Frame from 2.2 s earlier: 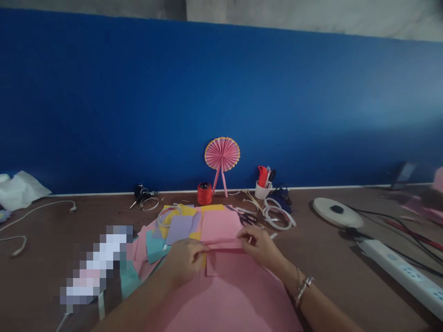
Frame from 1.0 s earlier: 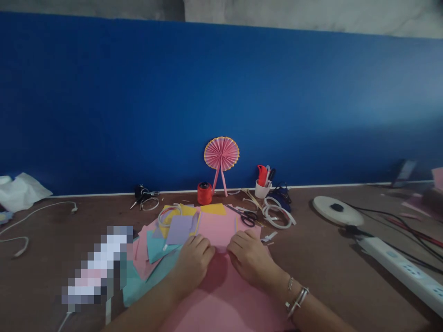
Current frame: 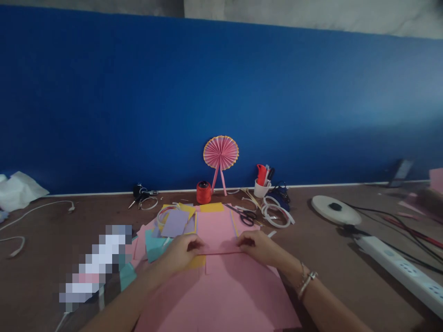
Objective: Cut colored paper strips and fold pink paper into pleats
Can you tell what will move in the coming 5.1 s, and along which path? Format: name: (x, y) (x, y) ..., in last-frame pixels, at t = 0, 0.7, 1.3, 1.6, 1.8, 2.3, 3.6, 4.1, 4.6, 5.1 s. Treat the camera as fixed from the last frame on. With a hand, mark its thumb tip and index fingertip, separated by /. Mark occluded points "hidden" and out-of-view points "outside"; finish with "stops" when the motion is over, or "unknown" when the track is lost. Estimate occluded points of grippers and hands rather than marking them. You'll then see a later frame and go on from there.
left hand: (201, 250)/(206, 249) (196, 248)/(203, 250) (195, 250)/(204, 251) (195, 249)/(204, 252) (194, 250)/(204, 253) (208, 257)/(218, 256) (200, 241)/(208, 229) (206, 255)/(209, 260) (203, 249)/(209, 252) (203, 247)/(208, 249)
right hand: (242, 248)/(237, 248) (245, 245)/(236, 247) (246, 247)/(236, 248) (245, 246)/(236, 249) (245, 246)/(237, 247) (238, 250)/(225, 254) (232, 259)/(223, 252) (239, 252)/(235, 256) (244, 247)/(237, 249) (243, 244)/(237, 246)

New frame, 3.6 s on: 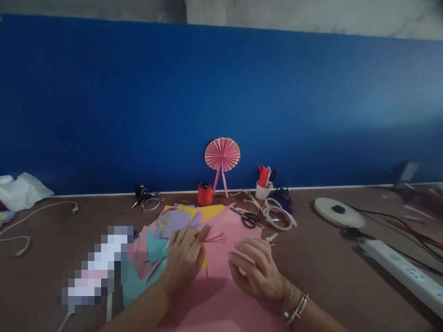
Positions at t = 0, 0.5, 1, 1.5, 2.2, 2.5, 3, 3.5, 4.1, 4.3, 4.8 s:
left hand: (201, 242)/(209, 230) (207, 257)/(211, 262) (204, 250)/(210, 254) (204, 249)/(209, 250) (203, 249)/(208, 251) (202, 250)/(207, 252) (202, 249)/(208, 252) (203, 250)/(206, 252) (201, 249)/(204, 254) (201, 249)/(206, 251) (206, 256)/(208, 262)
right hand: (233, 261)/(225, 254) (240, 254)/(237, 258) (246, 249)/(238, 251) (244, 247)/(238, 249) (244, 247)/(238, 249) (244, 248)/(238, 249) (246, 249)/(240, 251) (246, 248)/(242, 251) (245, 249)/(241, 251) (244, 247)/(237, 246) (242, 252)/(235, 259)

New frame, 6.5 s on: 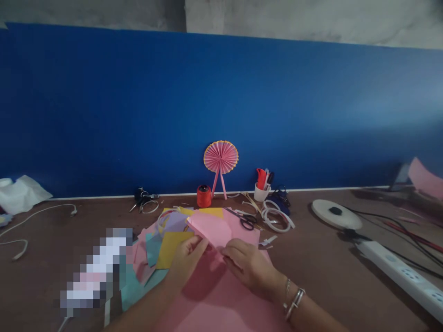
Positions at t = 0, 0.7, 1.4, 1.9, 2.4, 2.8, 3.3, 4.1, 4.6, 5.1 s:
pink paper sheet with yellow trim: (212, 231) (210, 233) (216, 239) stops
left hand: (209, 239)/(213, 246) (201, 245)/(210, 235) (205, 255)/(209, 258) (200, 250)/(204, 253) (199, 248)/(202, 250) (197, 247)/(202, 249) (197, 246)/(203, 249) (198, 246)/(204, 250) (197, 249)/(207, 252) (206, 256)/(217, 256)

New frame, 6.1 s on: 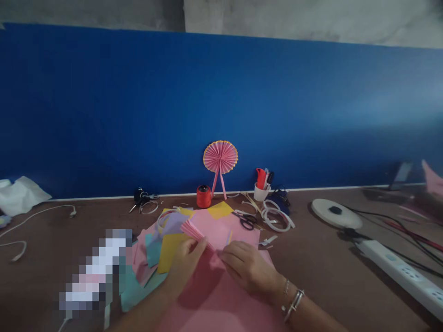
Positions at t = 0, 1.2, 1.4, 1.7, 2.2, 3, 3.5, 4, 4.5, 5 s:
pink paper sheet with yellow trim: (208, 235) (220, 245) (220, 244) (220, 245) (220, 245) (219, 243) (217, 244) (209, 230) (216, 240) (220, 247)
right hand: (226, 262)/(218, 261) (243, 253)/(236, 255) (240, 248)/(236, 252) (240, 247)/(236, 251) (242, 250)/(235, 252) (233, 254)/(219, 255) (240, 254)/(236, 259) (229, 257)/(221, 256) (225, 264)/(216, 257) (242, 254)/(241, 261)

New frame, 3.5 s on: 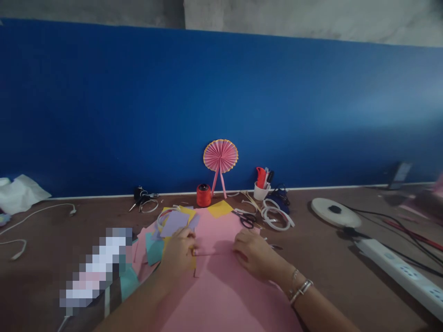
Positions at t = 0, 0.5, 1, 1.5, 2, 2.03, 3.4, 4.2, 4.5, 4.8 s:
pink paper sheet with yellow trim: (217, 243) (209, 229) (216, 239) (220, 245) (220, 245) (220, 245) (219, 244) (219, 243) (217, 244) (219, 233)
left hand: (188, 247)/(197, 249) (208, 241)/(202, 257) (206, 249)/(216, 238) (206, 254)/(211, 258) (201, 250)/(206, 254) (201, 250)/(206, 254) (202, 245)/(206, 251) (211, 253)/(215, 253) (196, 247)/(201, 255) (189, 240)/(197, 239)
right hand: (239, 253)/(236, 258) (229, 256)/(221, 255) (225, 263)/(216, 256) (242, 253)/(241, 260) (241, 248)/(238, 253) (241, 248)/(238, 253) (239, 246)/(236, 251) (234, 250)/(224, 254) (240, 252)/(235, 257) (239, 244)/(231, 246)

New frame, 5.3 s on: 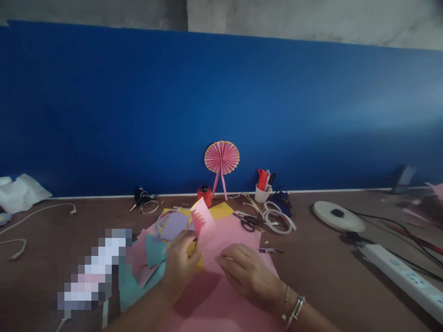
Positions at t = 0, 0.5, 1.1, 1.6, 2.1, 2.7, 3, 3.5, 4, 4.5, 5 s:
pink paper sheet with yellow trim: (207, 229) (219, 248) (221, 251) (221, 249) (221, 249) (221, 249) (220, 247) (218, 249) (221, 236) (224, 234) (209, 238)
left hand: (199, 239)/(203, 242) (209, 255)/(214, 255) (206, 254)/(212, 259) (204, 248)/(210, 252) (204, 248)/(210, 253) (204, 249)/(211, 254) (205, 256)/(215, 257) (194, 251)/(198, 261) (194, 250)/(202, 245) (209, 252)/(202, 225) (208, 241)/(210, 252)
right hand: (228, 268)/(215, 263) (230, 258)/(228, 259) (244, 257)/(235, 255) (240, 248)/(233, 248) (240, 249)/(234, 250) (240, 248)/(234, 249) (233, 253)/(223, 255) (240, 255)/(237, 259) (240, 248)/(232, 246) (244, 239)/(239, 239) (234, 258)/(223, 251)

